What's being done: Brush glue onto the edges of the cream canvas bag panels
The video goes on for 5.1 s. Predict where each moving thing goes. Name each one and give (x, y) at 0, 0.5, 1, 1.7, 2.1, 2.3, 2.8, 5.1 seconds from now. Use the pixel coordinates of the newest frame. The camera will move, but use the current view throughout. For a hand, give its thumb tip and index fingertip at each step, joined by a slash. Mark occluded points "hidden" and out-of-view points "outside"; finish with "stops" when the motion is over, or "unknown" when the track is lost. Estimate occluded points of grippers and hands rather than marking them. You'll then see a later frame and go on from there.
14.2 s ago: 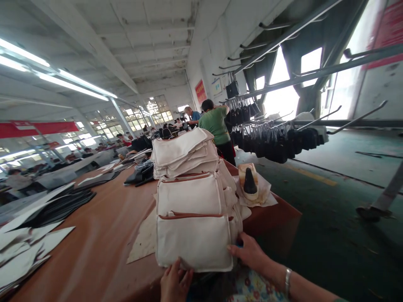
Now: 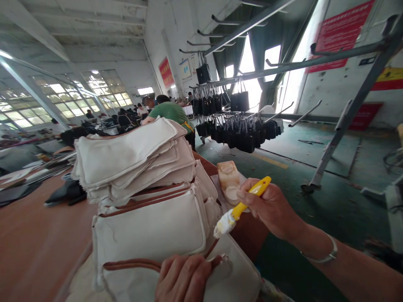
yellow-handled glue brush: (241, 208) (234, 239) (279, 231) (336, 231) (269, 230) (244, 219) (218, 213) hidden
cream canvas panel with brown trim: hidden hidden outside outside (191, 301) (192, 279) (196, 274) outside
right hand: (238, 194)/(242, 203) (230, 218)/(239, 226) (281, 210)/(285, 224) (347, 212)/(361, 240) (278, 210)/(278, 219) (249, 203)/(250, 207) (216, 201)/(222, 208) unknown

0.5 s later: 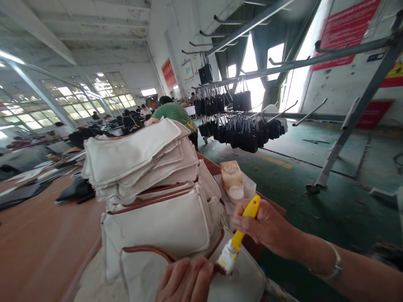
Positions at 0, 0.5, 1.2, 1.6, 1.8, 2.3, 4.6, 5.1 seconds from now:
yellow-handled glue brush: (239, 235) (284, 229) (343, 230) (274, 227) (249, 217) (223, 211) hidden (269, 211)
cream canvas panel with brown trim: hidden (184, 300) outside (198, 293) (198, 274) (203, 269) (41, 293) (41, 293)
right hand: (236, 215)/(244, 223) (286, 209)/(291, 222) (354, 210)/(369, 239) (284, 208)/(283, 217) (254, 201)/(254, 206) (222, 198)/(227, 206) unknown

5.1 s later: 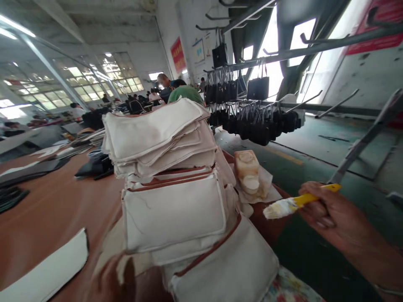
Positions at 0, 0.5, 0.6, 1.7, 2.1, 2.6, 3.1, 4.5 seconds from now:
yellow-handled glue brush: (301, 200) (294, 203) (297, 206) (279, 209) (282, 219) (348, 192) (327, 176) (269, 210)
cream canvas panel with brown trim: (227, 268) (254, 262) (259, 263) (270, 266) (265, 271) (275, 283) hidden (225, 270)
right hand: (302, 183)/(316, 207) (305, 194)/(304, 199) (304, 191)/(302, 198) (276, 196)/(281, 204) (275, 206)/(282, 212) (360, 175)/(361, 188) (341, 163)/(334, 170) (275, 201)/(271, 205)

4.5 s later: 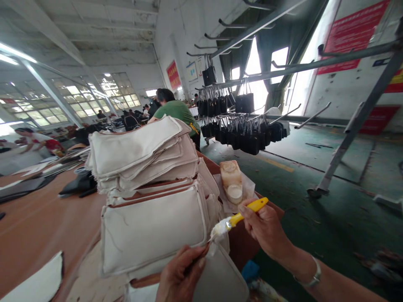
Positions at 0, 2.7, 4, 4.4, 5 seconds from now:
yellow-handled glue brush: (237, 218) hidden hidden hidden (264, 214)
cream canvas panel with brown trim: (198, 284) outside hidden outside hidden
left hand: (206, 259)/(209, 251) (57, 261)/(68, 259) unknown

